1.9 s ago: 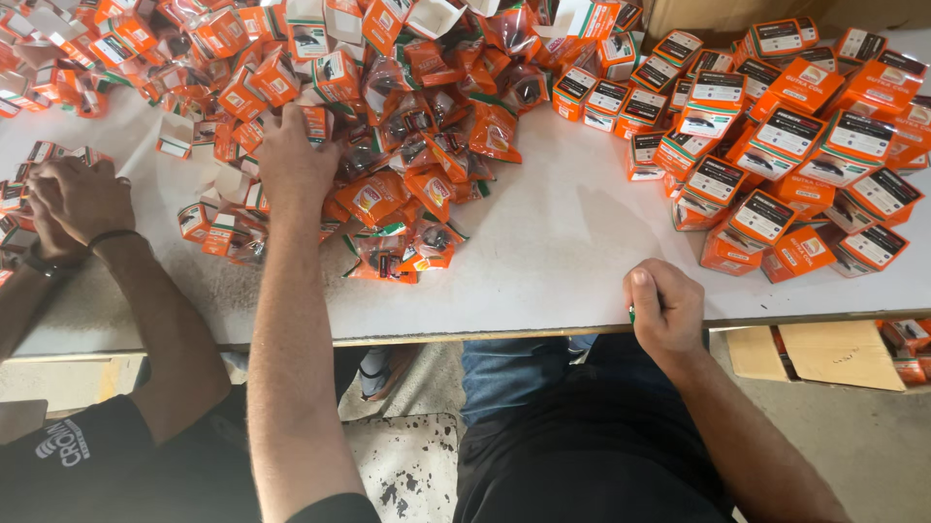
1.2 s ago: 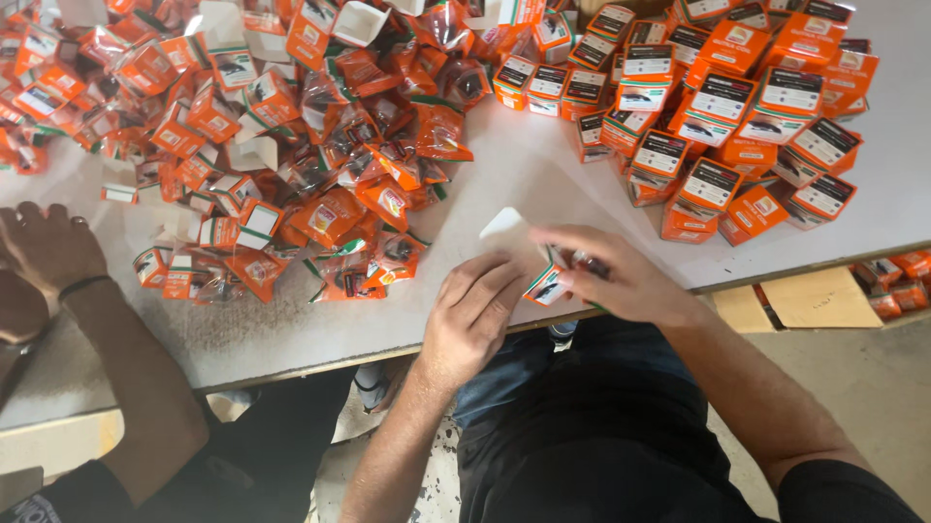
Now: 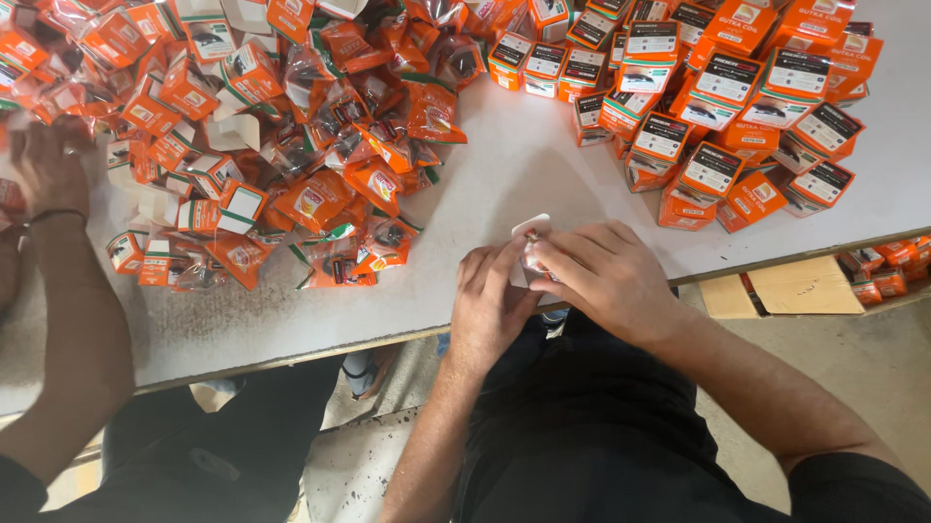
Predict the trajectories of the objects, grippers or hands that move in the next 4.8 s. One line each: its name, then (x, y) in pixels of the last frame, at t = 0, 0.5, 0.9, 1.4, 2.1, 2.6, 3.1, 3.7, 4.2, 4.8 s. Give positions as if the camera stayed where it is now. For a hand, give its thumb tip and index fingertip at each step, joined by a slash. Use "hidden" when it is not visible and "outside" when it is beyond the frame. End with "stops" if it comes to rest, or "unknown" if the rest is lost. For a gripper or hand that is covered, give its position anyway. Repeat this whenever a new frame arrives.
small orange carton: (532, 261) (526, 262) (535, 261) (531, 259) (530, 263) (541, 261) (618, 211) stops
small orange carton: hidden hidden hidden hidden hidden hidden hidden hidden (506, 270) (540, 272)
orange plastic parts packet: hidden hidden hidden hidden (388, 240) (388, 240) (387, 239) (590, 252) (563, 264) (576, 267)
left hand: (535, 292)/(521, 237) (546, 290)/(532, 252) (538, 291)/(535, 260) (544, 290)/(532, 270) (541, 287)/(518, 264) (536, 298)/(533, 283) (382, 259)/(377, 230) (283, 207)/(241, 183) (500, 279)/(494, 247) (544, 310)/(522, 286)
right hand: (538, 290)/(537, 253) (544, 274)/(548, 257) (550, 286)/(552, 255) (553, 276)/(541, 260) (547, 280)/(541, 261) (552, 299)/(544, 273) (595, 276)/(594, 258) (576, 250)/(565, 237) (558, 263)/(546, 252) (560, 258)/(569, 249)

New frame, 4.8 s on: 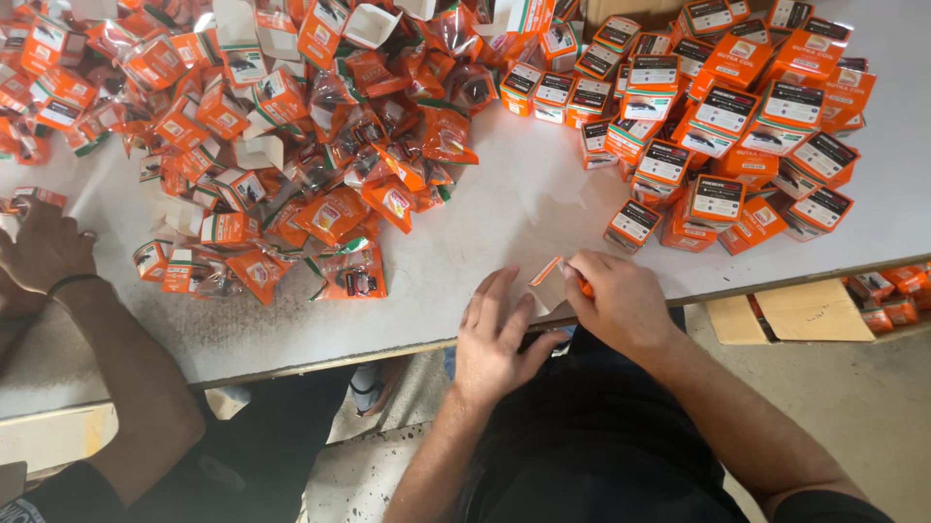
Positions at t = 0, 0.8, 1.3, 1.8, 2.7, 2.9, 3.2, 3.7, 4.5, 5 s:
small orange carton: (545, 288) (538, 273) (542, 269) (546, 265) (547, 276) (549, 276) (598, 269) (648, 244) hidden hidden
orange plastic parts packet: (580, 283) (545, 275) (542, 271) (548, 266) hidden hidden hidden hidden hidden hidden
orange plastic parts packet: hidden hidden hidden hidden hidden hidden hidden hidden (559, 262) (610, 274)
left hand: (549, 324)/(528, 299) (547, 300)/(534, 262) (547, 296)/(517, 263) (544, 296)/(537, 276) (548, 299)/(532, 277) (540, 310)/(542, 293) (561, 283)/(569, 230) (419, 182)/(426, 160) (436, 222)/(438, 224) (366, 200)/(373, 186)
right hand: (565, 274)/(574, 266) (547, 287)/(546, 272) (549, 293)/(551, 258) (559, 279)/(561, 241) (554, 294)/(550, 276) (559, 308)/(553, 285) (601, 284)/(602, 272) (645, 263)/(651, 249) (547, 245)/(535, 223) (585, 264)/(574, 231)

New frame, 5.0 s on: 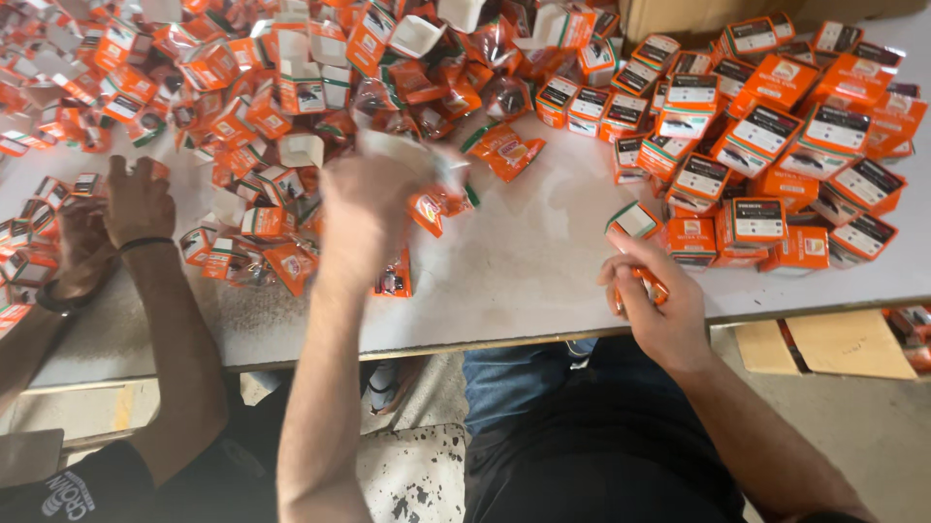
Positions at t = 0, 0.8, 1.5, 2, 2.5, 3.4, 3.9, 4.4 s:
small orange carton: (399, 157) (557, 281) (555, 280) (561, 281) (570, 282) (563, 291) (584, 269) (659, 206)
orange plastic parts packet: (637, 288) (620, 284) (558, 280) (565, 278) (571, 283) hidden hidden hidden
left hand: (402, 202)/(410, 188) (561, 314)/(543, 272) (559, 317)/(550, 270) (566, 314)/(557, 278) (558, 313)/(559, 285) (566, 313)/(538, 281) (577, 294)/(578, 262) (559, 174)/(545, 130)
right hand: (612, 276)/(603, 243) (604, 305)/(605, 252) (578, 318)/(568, 296) (565, 301)/(563, 277) (572, 307)/(580, 265) (569, 305)/(567, 286) (613, 305)/(607, 289) (640, 315)/(639, 304)

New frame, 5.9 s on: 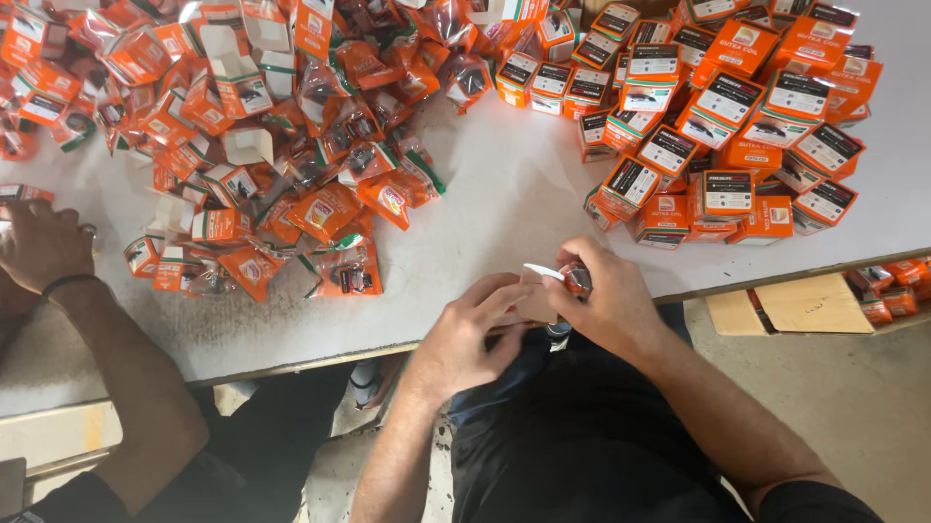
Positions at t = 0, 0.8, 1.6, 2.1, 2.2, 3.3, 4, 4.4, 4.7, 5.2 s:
small orange carton: (537, 296) (537, 296) (530, 273) (539, 275) (545, 275) (547, 281) (548, 283) (682, 154) (673, 131) (673, 131)
orange plastic parts packet: (576, 279) (573, 275) (535, 279) (535, 284) hidden hidden hidden hidden hidden hidden
left hand: (521, 325)/(529, 282) (540, 330)/(512, 301) (534, 305)/(521, 253) (543, 304)/(534, 264) (545, 306)/(538, 266) (544, 307)/(536, 286) (542, 313)/(537, 302) (585, 207)/(564, 162) (501, 181)/(503, 126) (493, 238)/(476, 206)
right hand: (544, 282)/(559, 260) (550, 277)/(559, 266) (543, 313)/(533, 272) (542, 296)/(544, 265) (549, 308)/(548, 266) (552, 291)/(554, 263) (556, 312)/(553, 291) (682, 185)/(704, 174) (683, 198)/(715, 171) (518, 306)/(514, 248)

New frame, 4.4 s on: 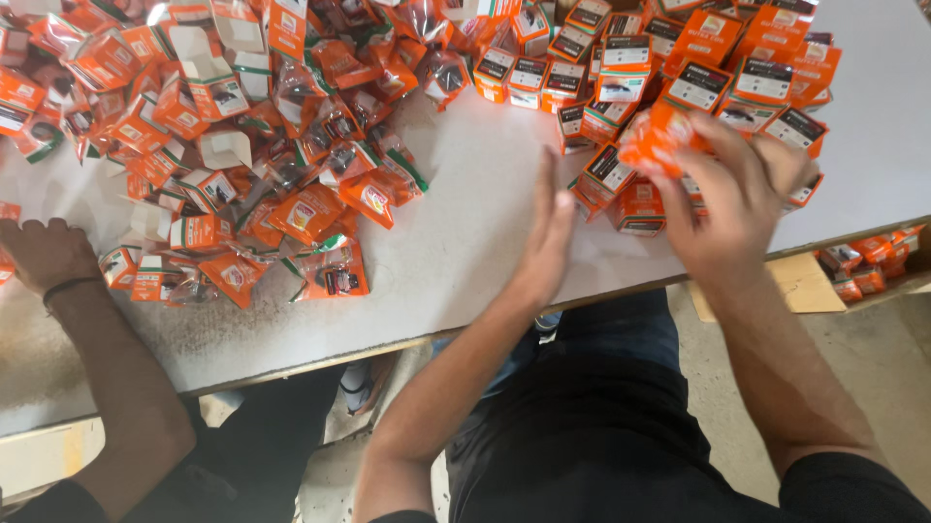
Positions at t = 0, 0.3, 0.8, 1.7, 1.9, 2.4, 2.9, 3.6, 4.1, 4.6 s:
small orange carton: (658, 141) (648, 119) stops
small orange carton: hidden hidden hidden (203, 51) (214, 46) (522, 280) (536, 278) (526, 270) stops
orange plastic parts packet: hidden hidden (496, 266) hidden hidden (569, 276) (566, 282) (563, 272) (521, 284) (524, 269)
left hand: (566, 196)/(544, 153) (483, 175)/(482, 119) (478, 231)/(459, 199) (255, 78)/(202, 42) (275, 89)/(217, 42) (506, 308)/(497, 289) (546, 303)/(515, 288) (536, 299)/(519, 255) (532, 303)/(514, 258) (534, 296)/(518, 269)
right hand: (658, 171)/(679, 158) (660, 182)/(689, 154) (505, 297)/(498, 238) (515, 274)/(522, 273) (531, 265)/(530, 257) (544, 267)/(552, 257) (550, 270)/(558, 266) (548, 297)/(569, 241) (526, 302)/(525, 264) (532, 294)/(535, 263)

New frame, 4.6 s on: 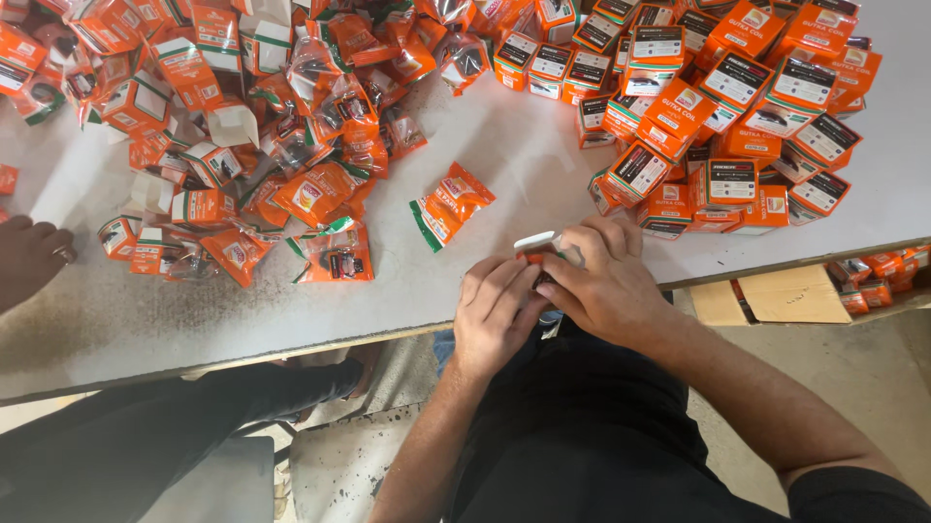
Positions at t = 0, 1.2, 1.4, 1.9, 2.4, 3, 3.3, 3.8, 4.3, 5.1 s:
small orange carton: (636, 171) (636, 171) (636, 171) (636, 171) (668, 178) (699, 169) (699, 160) (691, 163) stops
small orange carton: (675, 118) (675, 118) (675, 118) (675, 118) (685, 116) (713, 111) (712, 105) (697, 104) stops
small orange carton: (538, 263) (543, 271) (543, 268) (728, 169) (740, 153) (765, 156) (765, 139) (752, 150) hidden hidden
orange plastic parts packet: (451, 205) (451, 205) (451, 205) (451, 205) (451, 205) (451, 205) (451, 205) (451, 205) (451, 205) (459, 235)
heap of closed orange cartons: (736, 109) (736, 109) (736, 109) (736, 109) (764, 94) (784, 87) (786, 82) (783, 90) (786, 90) (775, 89)
left hand: (545, 293)/(531, 265) (545, 292)/(515, 276) (538, 294)/(534, 273) (607, 255)/(573, 121) (700, 236)/(664, 91) (757, 205)/(696, 79) (754, 182)/(701, 69) (730, 161)/(675, 74) (729, 159)/(673, 71) (252, 24)/outside
right hand: (543, 291)/(548, 259) (551, 287)/(545, 264) (550, 293)/(544, 274) (711, 207)/(727, 179) (693, 211)/(802, 114) (734, 199)/(851, 111) (757, 177)/(802, 120) (742, 182)/(764, 140) (775, 169)/(818, 130) (457, 259)/(452, 231)

